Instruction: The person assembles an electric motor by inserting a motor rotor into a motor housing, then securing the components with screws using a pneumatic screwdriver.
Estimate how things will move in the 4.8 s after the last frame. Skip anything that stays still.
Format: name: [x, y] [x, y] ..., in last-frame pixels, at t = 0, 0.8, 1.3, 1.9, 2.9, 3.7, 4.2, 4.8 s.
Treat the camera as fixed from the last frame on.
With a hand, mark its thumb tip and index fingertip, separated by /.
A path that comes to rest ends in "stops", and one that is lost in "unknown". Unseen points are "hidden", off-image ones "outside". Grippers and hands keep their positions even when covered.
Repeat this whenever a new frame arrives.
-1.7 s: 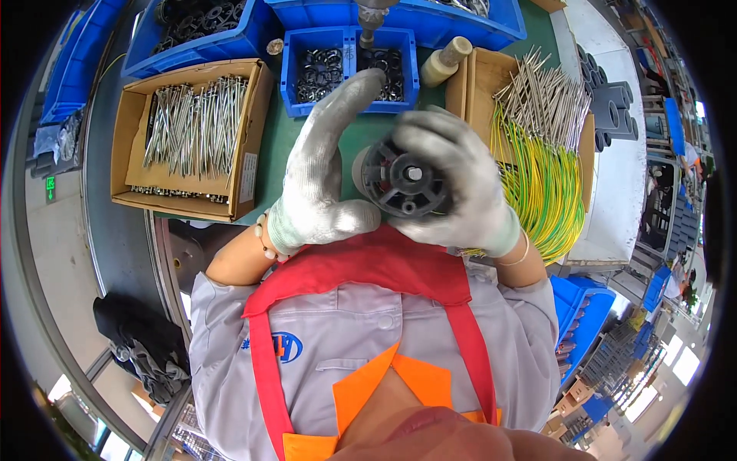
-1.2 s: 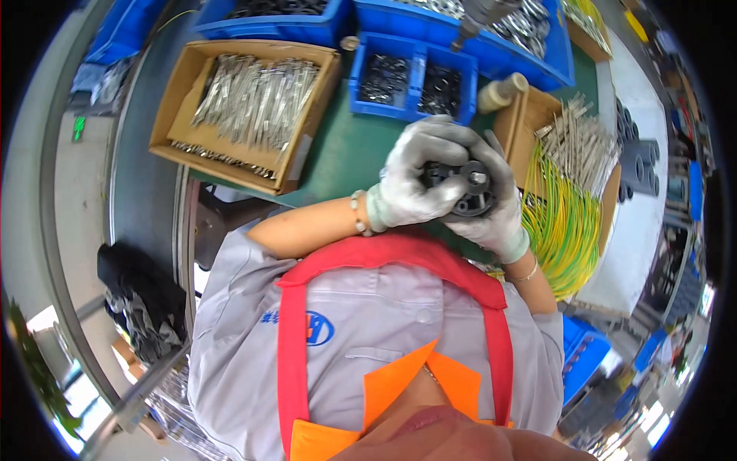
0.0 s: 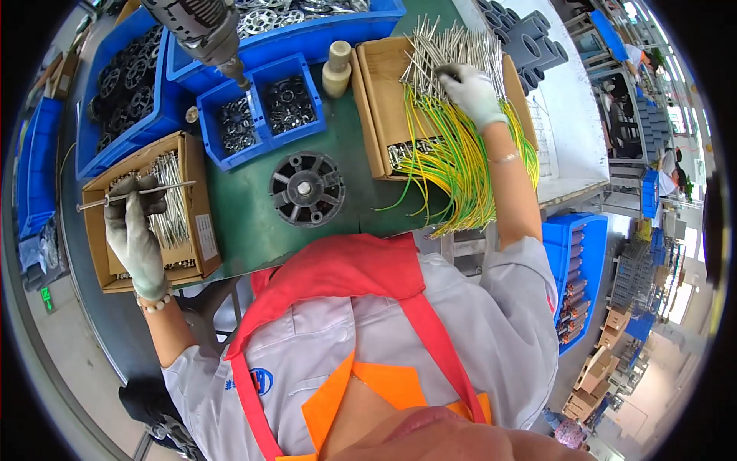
grey cylindrical motor with black end cap: [306, 189] [306, 189] [309, 191] [325, 187] [327, 196] [324, 192] [334, 196] [335, 201]
long steel screw with washer: [138, 194] [235, 112] [301, 145] [315, 156] [325, 156] [314, 157] [323, 165] hidden
long screw with yellow-green ground wire: hidden [443, 93] [370, 201] [325, 212] [336, 220] [334, 219] [351, 225] [343, 222]
left hand: [128, 199]/[132, 180] [241, 131]/[253, 85] [327, 237]/[299, 129] [329, 232]/[298, 147] [330, 237]/[304, 143] [329, 245]/[299, 148] [363, 241]/[303, 145] [354, 224]/[313, 165]
right hand: [441, 77]/[442, 69] [486, 117]/[478, 100] [442, 206]/[413, 180] [427, 232]/[388, 214] [357, 223]/[330, 204] [355, 247]/[327, 211] [388, 221]/[347, 208] [332, 174]/[301, 151]

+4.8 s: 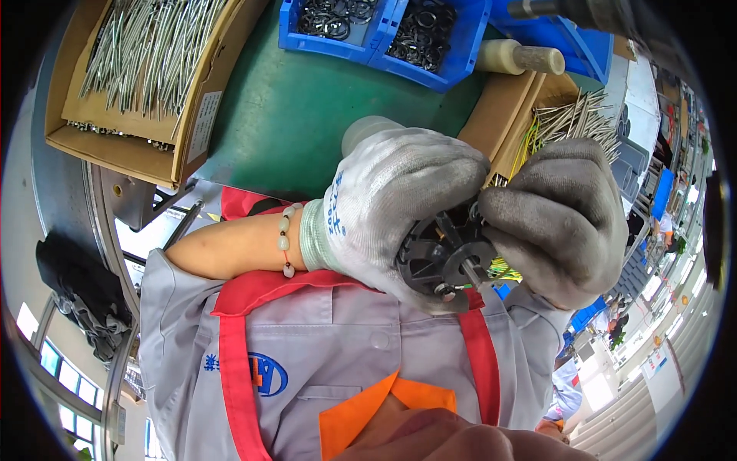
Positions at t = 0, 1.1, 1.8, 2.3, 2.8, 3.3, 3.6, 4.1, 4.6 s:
grey cylindrical motor with black end cap: [447, 251] [441, 194] [433, 180] [450, 166] [433, 71] [429, 88] [434, 85] [438, 98] [434, 89]
long steel screw with washer: hidden [461, 154] [469, 135] [474, 121] hidden hidden hidden hidden hidden
long screw with yellow-green ground wire: [448, 295] [435, 226] [442, 207] [448, 192] hidden hidden hidden hidden hidden
black pneumatic screwdriver: [610, 21] hidden [613, 438] hidden [638, 185] [457, 37] [381, 13] stops
left hand: [444, 287]/[464, 197] [447, 249]/[455, 133] [445, 228]/[463, 125] [469, 215]/[482, 104] [517, 35]/outside [529, 41]/[499, 16] [526, 53]/[507, 31] [522, 55]/[498, 13] [529, 60]/[501, 29]

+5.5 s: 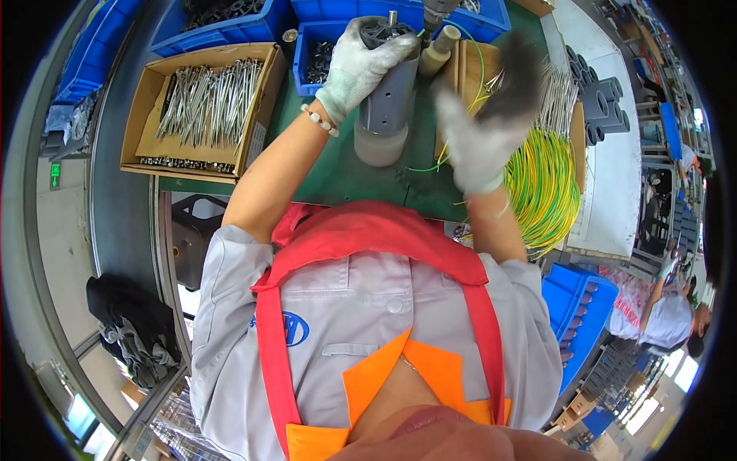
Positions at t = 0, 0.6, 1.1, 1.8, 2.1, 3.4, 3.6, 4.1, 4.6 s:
grey cylindrical motor with black end cap: [387, 83] [405, 116] [409, 124] [411, 121] [415, 121] [408, 123] [407, 122] [406, 122] [375, 81]
long screw with yellow-green ground wire: hidden [411, 142] [419, 150] [423, 145] [428, 146] [420, 147] [419, 147] [419, 146] [382, 35]
black pneumatic screwdriver: [438, 12] outside outside [534, 92] [524, 96] [577, 59] [568, 81] [575, 100] outside
left hand: [411, 43]/[386, 27] [426, 149]/[395, 75] [434, 162]/[400, 83] [436, 155]/[399, 83] [440, 157]/[403, 83] [436, 164]/[397, 84] [436, 161]/[393, 82] [437, 158]/[392, 82] [387, 57]/[385, 39]
right hand: [428, 83]/[482, 40] outside [416, 8]/outside [460, 158]/[463, 13] [453, 163]/[435, 36] [481, 49]/outside [428, 117]/outside [446, 119]/outside [500, 100]/[528, 59]

